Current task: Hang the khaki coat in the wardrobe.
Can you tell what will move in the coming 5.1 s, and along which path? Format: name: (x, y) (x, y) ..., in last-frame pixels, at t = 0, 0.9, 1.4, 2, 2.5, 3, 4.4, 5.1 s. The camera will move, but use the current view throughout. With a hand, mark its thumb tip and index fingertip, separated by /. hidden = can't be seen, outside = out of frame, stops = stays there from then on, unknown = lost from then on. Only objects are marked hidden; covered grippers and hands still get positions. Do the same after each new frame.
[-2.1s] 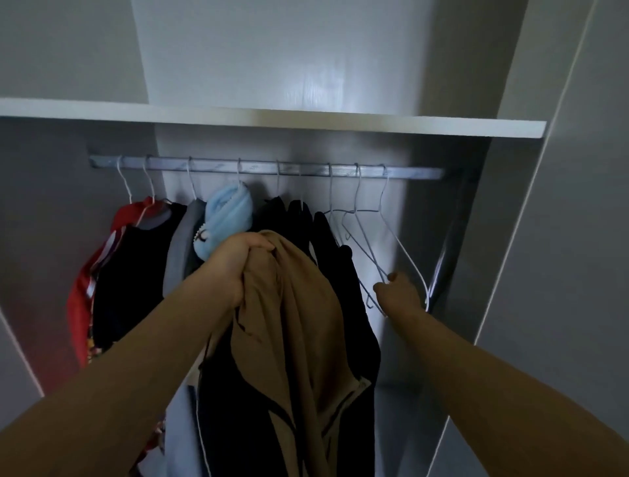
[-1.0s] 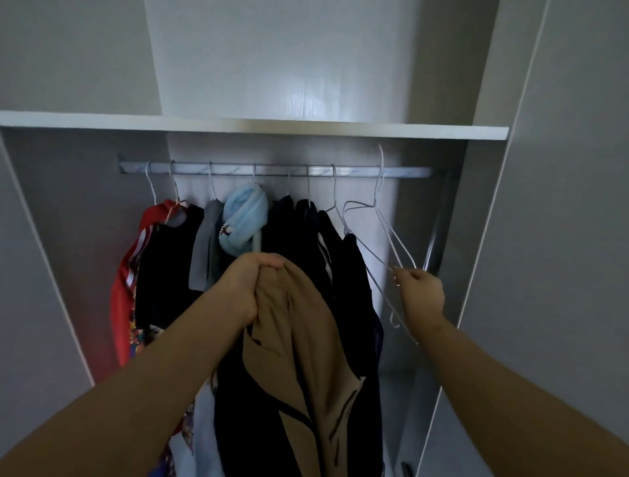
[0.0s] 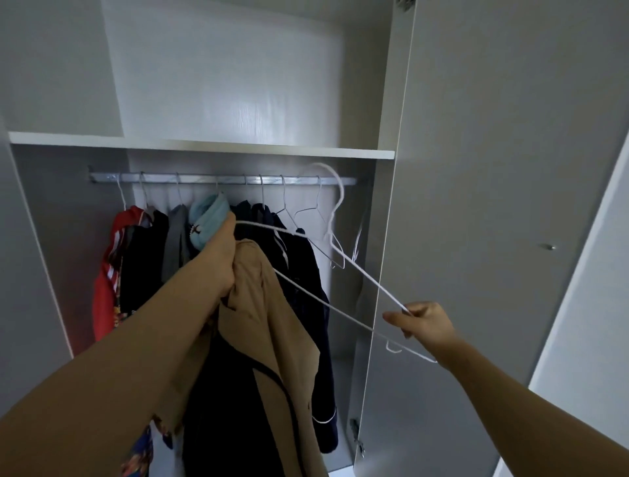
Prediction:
khaki and black coat: (255, 364) (264, 380) (207, 394) (223, 388) (231, 391) (240, 363) (238, 370) (268, 364)
white wire hanger: (329, 270) (320, 299) (340, 321) (297, 343) (302, 328) (298, 245) (267, 292) (285, 268)
left hand: (238, 210)/(257, 231) (285, 263)/(283, 280) (207, 279)/(217, 279) (260, 266)/(272, 264) (281, 293)/(278, 286) (258, 217)/(256, 217) (235, 263)/(207, 260) (253, 269)/(244, 253)
right hand: (383, 314)/(407, 331) (315, 272)/(317, 285) (351, 269)/(365, 301) (291, 297)/(307, 318) (298, 272)/(300, 298) (314, 298)/(319, 312) (324, 261)/(316, 270) (290, 283)/(311, 279)

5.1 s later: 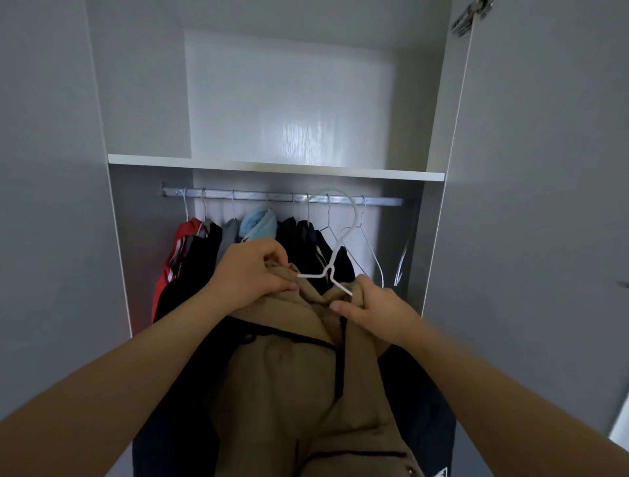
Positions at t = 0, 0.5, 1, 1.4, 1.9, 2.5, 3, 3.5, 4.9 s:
khaki and black coat: (305, 379) (314, 393) (323, 393) (355, 419) (426, 459) (476, 440) (422, 354) (374, 302) (348, 265)
white wire hanger: (326, 285) (325, 306) (327, 299) (366, 325) (407, 375) (459, 363) (417, 311) (372, 276) (346, 222)
left hand: (296, 284)/(288, 268) (281, 341)/(286, 327) (311, 276)/(300, 278) (350, 314)/(337, 311) (372, 347)/(372, 344) (373, 335)/(382, 341) (356, 286)/(366, 284) (349, 263)/(342, 268) (327, 247)/(328, 242)
right hand: (330, 300)/(351, 298) (336, 298)/(352, 295) (338, 288)/(356, 274) (386, 296)/(396, 337) (437, 350)/(442, 365) (474, 370)/(469, 378) (430, 321)/(428, 327) (379, 291)/(378, 293) (351, 230)/(348, 237)

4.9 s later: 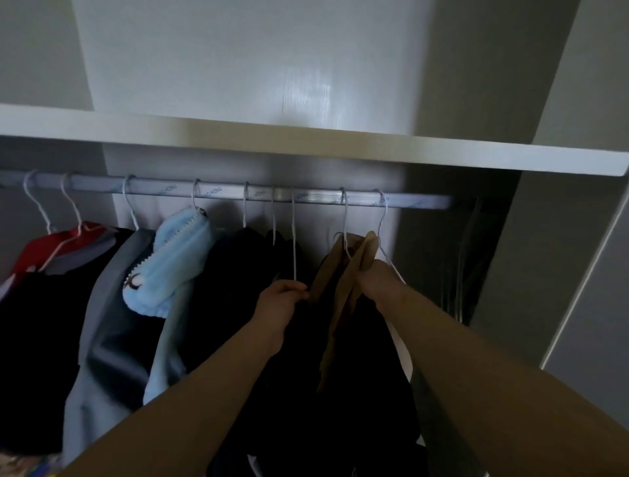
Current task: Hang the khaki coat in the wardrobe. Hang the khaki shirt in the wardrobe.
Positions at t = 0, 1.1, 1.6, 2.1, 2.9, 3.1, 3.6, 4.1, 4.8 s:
khaki and black coat: (344, 359) (324, 440) outside outside outside outside hidden hidden hidden
left hand: (306, 296)/(307, 289) (292, 353)/(292, 339) outside unknown
right hand: (355, 260)/(348, 271) (346, 353)/(359, 337) outside unknown

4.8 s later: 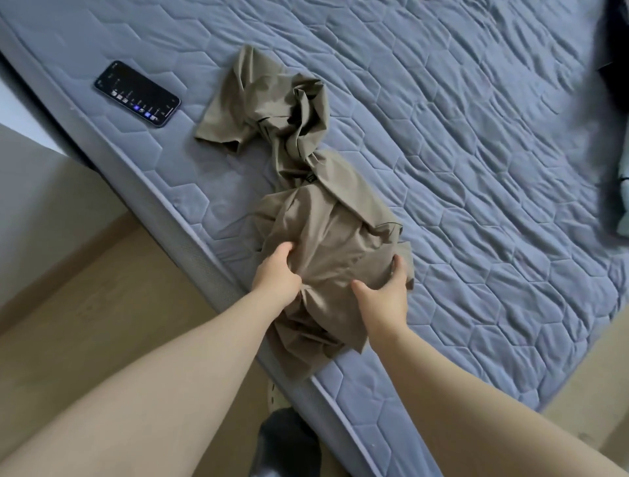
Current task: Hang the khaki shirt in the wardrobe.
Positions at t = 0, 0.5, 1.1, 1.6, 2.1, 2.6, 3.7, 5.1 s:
khaki shirt: (319, 226) (329, 242) (368, 286) (365, 286) (371, 294) (360, 290) (471, 296) hidden
left hand: (293, 274)/(289, 238) (317, 252)/(277, 215) (368, 318)/(346, 281) (388, 347)/(368, 326) (392, 362)/(388, 337) (320, 348)/(313, 344) unknown
right hand: (358, 278)/(394, 250) (427, 358)/(399, 338) (463, 407)/(467, 387) (465, 360)/(465, 341) (479, 404)/(473, 375) (444, 389)/(451, 370) unknown

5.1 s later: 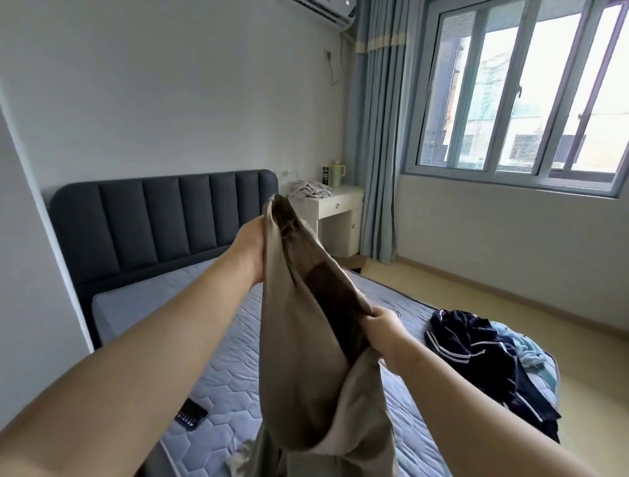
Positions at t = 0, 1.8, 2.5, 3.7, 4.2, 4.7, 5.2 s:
khaki shirt: (319, 354) (348, 387) (301, 416) (318, 387) (301, 377) (375, 457) outside
left hand: (281, 219)/(288, 224) (316, 328)/(327, 337) (303, 338)/(328, 328) (291, 274)/(294, 280) (280, 253)/(286, 256) (333, 363)/(325, 372) (250, 367)/(276, 357)
right hand: (357, 320)/(343, 318) (342, 308)/(336, 308) (328, 340)/(328, 344) (322, 319)/(323, 308) (358, 309)/(345, 313) (337, 300)/(320, 300) (307, 377)/(297, 346)

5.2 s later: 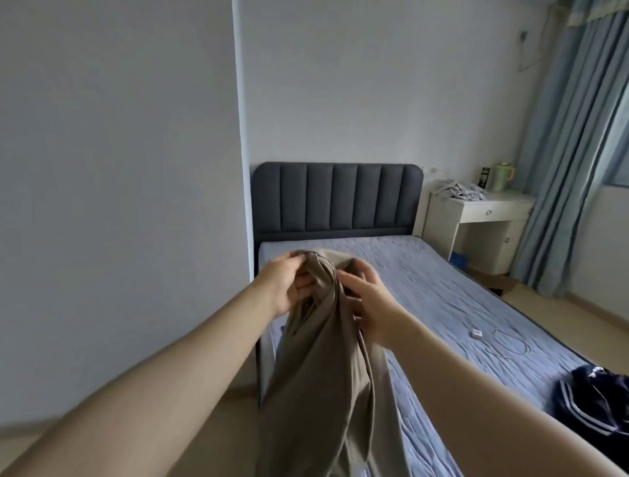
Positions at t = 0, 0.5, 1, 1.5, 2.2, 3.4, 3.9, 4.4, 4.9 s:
khaki shirt: (329, 369) (240, 346) (15, 370) outside outside hidden hidden hidden hidden
left hand: (304, 256)/(317, 254) (185, 226)/(194, 233) outside outside unknown
right hand: (332, 273)/(338, 261) (287, 270)/(270, 269) (16, 243)/outside outside outside unknown

